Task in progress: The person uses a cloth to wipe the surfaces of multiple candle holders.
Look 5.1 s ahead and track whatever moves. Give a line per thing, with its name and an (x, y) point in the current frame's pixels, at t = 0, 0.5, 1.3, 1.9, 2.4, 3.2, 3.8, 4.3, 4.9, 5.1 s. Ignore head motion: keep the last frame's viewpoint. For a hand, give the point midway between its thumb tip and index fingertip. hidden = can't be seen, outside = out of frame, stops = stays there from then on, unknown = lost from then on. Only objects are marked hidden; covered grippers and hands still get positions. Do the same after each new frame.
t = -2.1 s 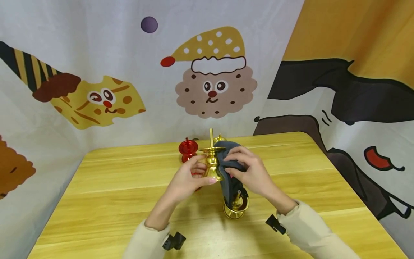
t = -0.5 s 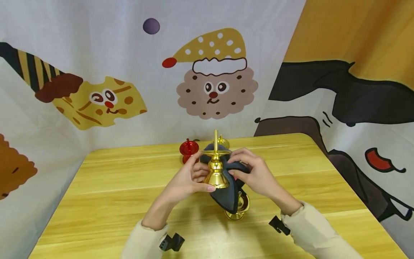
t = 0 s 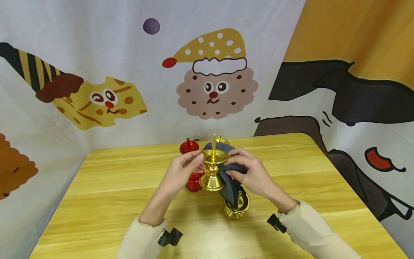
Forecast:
gold candle holder: (213, 168) (200, 169) (191, 205) stops
red candle holder: (193, 181) (193, 181) (193, 181) (193, 181) (193, 181) (186, 175) (201, 156) (210, 163) (209, 165) (211, 167)
gray and pink cloth: (230, 176) (234, 156) (261, 162) (263, 166) (262, 168) (262, 166) (239, 151) (226, 169) stops
left hand: (205, 155) (190, 162) (184, 199) (184, 200) (179, 176) (179, 171) (190, 157) (203, 164) (210, 169) (212, 171)
right hand: (226, 170) (243, 151) (270, 154) (272, 158) (271, 162) (270, 159) (254, 144) (225, 163) (218, 170) (220, 170)

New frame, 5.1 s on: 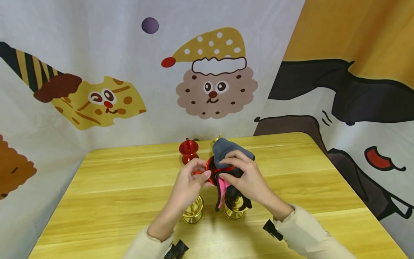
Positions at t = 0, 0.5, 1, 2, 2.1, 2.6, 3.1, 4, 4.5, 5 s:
red candle holder: (211, 171) (211, 173) (214, 172) (212, 177) (212, 176) (213, 172) (209, 170) (212, 169) (214, 173) (207, 163)
gray and pink cloth: (229, 170) (230, 175) (235, 172) (228, 179) (228, 179) (234, 169) (227, 172) (225, 167) (216, 153) (221, 168)
left hand: (212, 171) (211, 173) (208, 166) (213, 169) (213, 170) (206, 168) (208, 166) (207, 165) (207, 163) (205, 160)
right hand: (220, 171) (224, 171) (237, 161) (223, 177) (224, 176) (236, 162) (223, 174) (226, 169) (225, 166) (223, 168)

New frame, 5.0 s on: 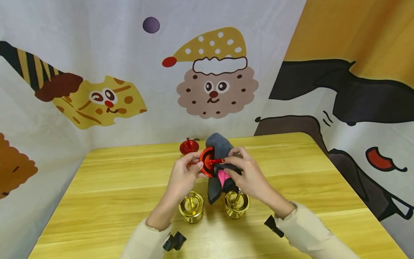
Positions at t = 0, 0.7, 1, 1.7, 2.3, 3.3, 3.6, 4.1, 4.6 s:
red candle holder: (208, 163) (209, 161) (210, 168) (214, 173) (207, 167) (206, 162) (203, 155) (208, 160) (211, 156)
gray and pink cloth: (221, 168) (221, 168) (224, 171) (221, 161) (223, 171) (228, 159) (228, 162) (223, 175) (226, 172)
left hand: (205, 160) (208, 162) (209, 163) (208, 168) (206, 164) (194, 156) (191, 151) (198, 150) (210, 167)
right hand: (223, 168) (226, 166) (228, 167) (228, 166) (225, 169) (240, 154) (238, 159) (229, 164) (234, 158)

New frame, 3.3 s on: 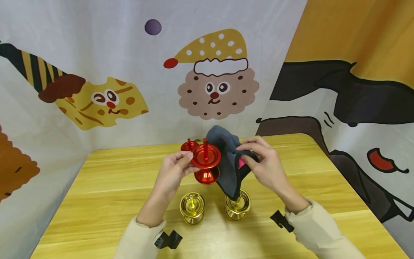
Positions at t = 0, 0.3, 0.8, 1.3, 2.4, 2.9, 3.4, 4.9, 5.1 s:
gray and pink cloth: (228, 160) (229, 162) (224, 175) (227, 172) (226, 177) stops
left hand: (195, 156) (192, 151) (199, 151) (211, 167) (214, 167) (210, 166) (214, 170) (208, 166) (208, 167)
right hand: (240, 155) (239, 160) (230, 164) (235, 159) (229, 162) stops

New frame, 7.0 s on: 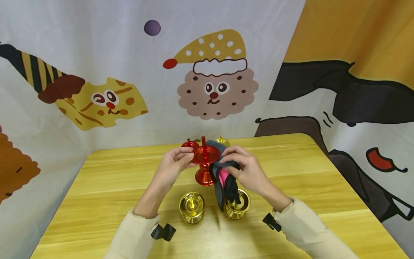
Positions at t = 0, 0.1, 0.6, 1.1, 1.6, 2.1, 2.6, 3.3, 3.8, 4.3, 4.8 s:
red candle holder: (205, 163) (203, 158) (187, 169) (189, 174) stops
red candle holder: (190, 146) (190, 146) (190, 146) (190, 146) (190, 146) (189, 151) (176, 158) (193, 140) (210, 155) (207, 160) (208, 162)
gray and pink cloth: (225, 175) (225, 173) (255, 159) (268, 162) (267, 164) (264, 167) (264, 168) (250, 148) (232, 162) (228, 170) (229, 168)
left hand: (194, 153) (191, 153) (178, 165) (181, 171) (179, 165) (179, 153) (172, 155) (187, 138) (210, 152) (209, 160) (213, 163)
right hand: (224, 166) (227, 164) (266, 148) (280, 150) (280, 153) (275, 158) (274, 157) (268, 138) (239, 153) (233, 153) (226, 164)

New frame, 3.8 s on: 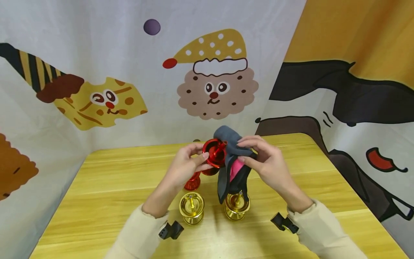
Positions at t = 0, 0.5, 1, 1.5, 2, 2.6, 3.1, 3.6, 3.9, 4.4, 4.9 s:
red candle holder: (213, 155) (209, 160) (211, 163) (211, 165) (212, 164) (212, 164) (213, 163) (214, 163) (213, 168) (212, 169) (215, 165)
gray and pink cloth: (232, 162) (229, 170) (230, 168) (231, 170) (232, 170) (231, 172) (233, 169) (234, 168) (234, 172) (233, 174) (236, 165)
left hand: (210, 152) (209, 160) (213, 163) (216, 165) (216, 165) (217, 163) (218, 162) (218, 159) (219, 163) (216, 163) (211, 163)
right hand: (240, 154) (234, 153) (226, 164) (227, 167) (228, 165) (226, 165) (232, 161) (233, 160) (227, 169) (227, 169) (242, 155)

